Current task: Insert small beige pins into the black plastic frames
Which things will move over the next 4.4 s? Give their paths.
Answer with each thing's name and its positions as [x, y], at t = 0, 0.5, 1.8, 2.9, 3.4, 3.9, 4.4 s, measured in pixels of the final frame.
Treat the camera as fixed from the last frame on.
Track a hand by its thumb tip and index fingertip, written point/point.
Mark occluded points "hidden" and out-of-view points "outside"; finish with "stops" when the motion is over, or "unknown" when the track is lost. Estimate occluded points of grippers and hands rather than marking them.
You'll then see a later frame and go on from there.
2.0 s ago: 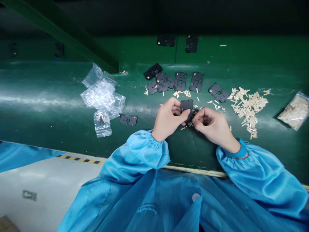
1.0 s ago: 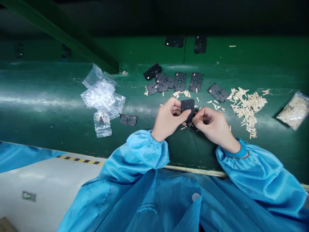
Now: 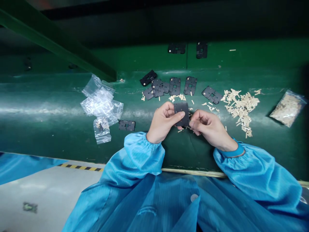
black plastic frame: [182, 114] [182, 114] [178, 118] [181, 120] [174, 117] [170, 114] [179, 47]
left hand: [188, 113]/[175, 115] [187, 113]/[174, 115] [187, 113]/[181, 115] [188, 114]/[180, 117] [183, 111]/[176, 114] [181, 109]/[172, 113] [177, 104]/[178, 103]
right hand: [188, 124]/[193, 126] [187, 124]/[193, 125] [188, 129]/[192, 125] [193, 118]/[195, 126] [187, 126]/[190, 123] [182, 124]/[187, 120] [203, 53]/[205, 54]

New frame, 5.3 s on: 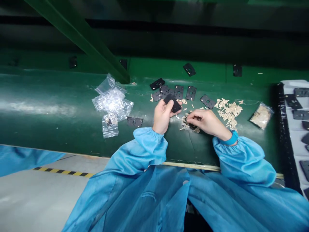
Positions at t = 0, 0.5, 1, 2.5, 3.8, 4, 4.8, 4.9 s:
black plastic frame: [173, 103] [182, 119] [175, 112] [181, 110] [179, 112] [181, 113] [170, 105] [175, 109]
left hand: [176, 100]/[174, 101] [184, 119]/[184, 121] [177, 109]/[178, 111] [186, 115]/[183, 111] [186, 113]/[182, 109] [186, 114]/[182, 109] [175, 107]/[172, 104] [181, 112]/[178, 106]
right hand: [187, 119]/[187, 121] [195, 140]/[189, 132] [190, 119]/[188, 118] [186, 119]/[189, 111] [188, 114]/[189, 117] [188, 114]/[189, 117] stops

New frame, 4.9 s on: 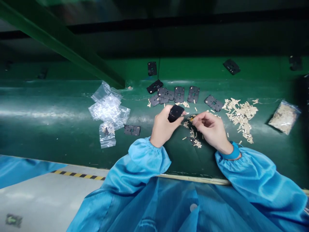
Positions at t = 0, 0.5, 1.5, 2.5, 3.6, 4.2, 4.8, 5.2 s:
black plastic frame: [176, 113] [179, 115] [182, 122] [185, 116] [187, 117] stops
left hand: [183, 117]/[180, 111] [187, 120]/[183, 115] [192, 128]/[187, 118] [187, 115]/[188, 115] [188, 119]/[183, 119] [189, 119]/[184, 119] [190, 119]/[183, 120] [189, 118]/[181, 120]
right hand: [193, 121]/[194, 122] [194, 122]/[195, 120] [199, 120]/[197, 122] [196, 125]/[198, 124] [195, 127]/[197, 128] [195, 128]/[195, 127] [194, 128]/[196, 127] [193, 126]/[198, 128]

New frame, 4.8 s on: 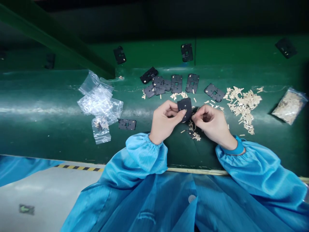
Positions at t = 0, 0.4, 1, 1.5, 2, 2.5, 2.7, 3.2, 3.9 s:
left hand: [188, 111]/[180, 112] [188, 110]/[178, 112] [188, 110]/[178, 112] [183, 107]/[175, 108] [188, 110]/[178, 112] [189, 110]/[180, 112] stops
right hand: [193, 120]/[195, 119] [191, 118]/[196, 121] [192, 121]/[196, 121] [197, 109]/[195, 114] [193, 115]/[195, 119] [194, 118]/[195, 122] [196, 121]/[196, 122] [194, 122]/[195, 121] [194, 116]/[196, 120]

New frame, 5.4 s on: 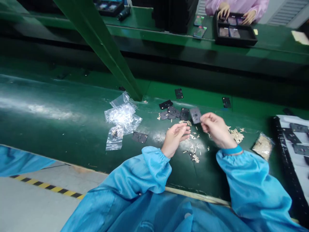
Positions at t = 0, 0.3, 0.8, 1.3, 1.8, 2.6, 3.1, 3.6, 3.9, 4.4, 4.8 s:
black plastic frame: [195, 115] [203, 94] stops
black plastic frame: [226, 102] [226, 102] [226, 102] [184, 131] [176, 127] [186, 131] [185, 131] [188, 135] [190, 135] [189, 137] [188, 132]
left hand: [188, 127]/[187, 126] [187, 126]/[187, 127] [185, 125]/[185, 126] [187, 125]/[183, 126] [181, 121]/[178, 123] [194, 136]/[188, 133] [191, 136]/[187, 133] [190, 137]/[189, 131] [189, 137]/[190, 132] [190, 137]/[191, 133] [188, 135]/[186, 129]
right hand: [199, 118]/[202, 119] [197, 101]/[200, 101] [189, 96]/[188, 96] [192, 136]/[192, 138] [193, 137]/[193, 137] [194, 136]/[193, 135] [192, 141]/[192, 142] stops

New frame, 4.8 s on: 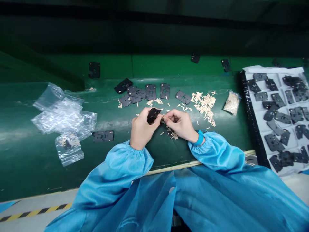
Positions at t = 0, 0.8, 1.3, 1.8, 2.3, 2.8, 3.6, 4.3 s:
black plastic frame: [154, 115] [153, 118] [146, 113] [154, 115] [153, 115] [153, 115] [153, 115] [150, 119]
left hand: [161, 117]/[157, 110] [161, 117]/[159, 110] [154, 113]/[153, 108] [163, 118]/[159, 115] [162, 118]/[159, 113] [163, 118]/[158, 114] [164, 121]/[158, 110] [162, 121]/[156, 108]
right hand: [164, 120]/[165, 121] [166, 119]/[168, 120] [167, 121]/[168, 121] [168, 120]/[168, 121] [167, 121]/[165, 119] [167, 122]/[164, 121] [172, 112]/[171, 112] [168, 124]/[171, 125]

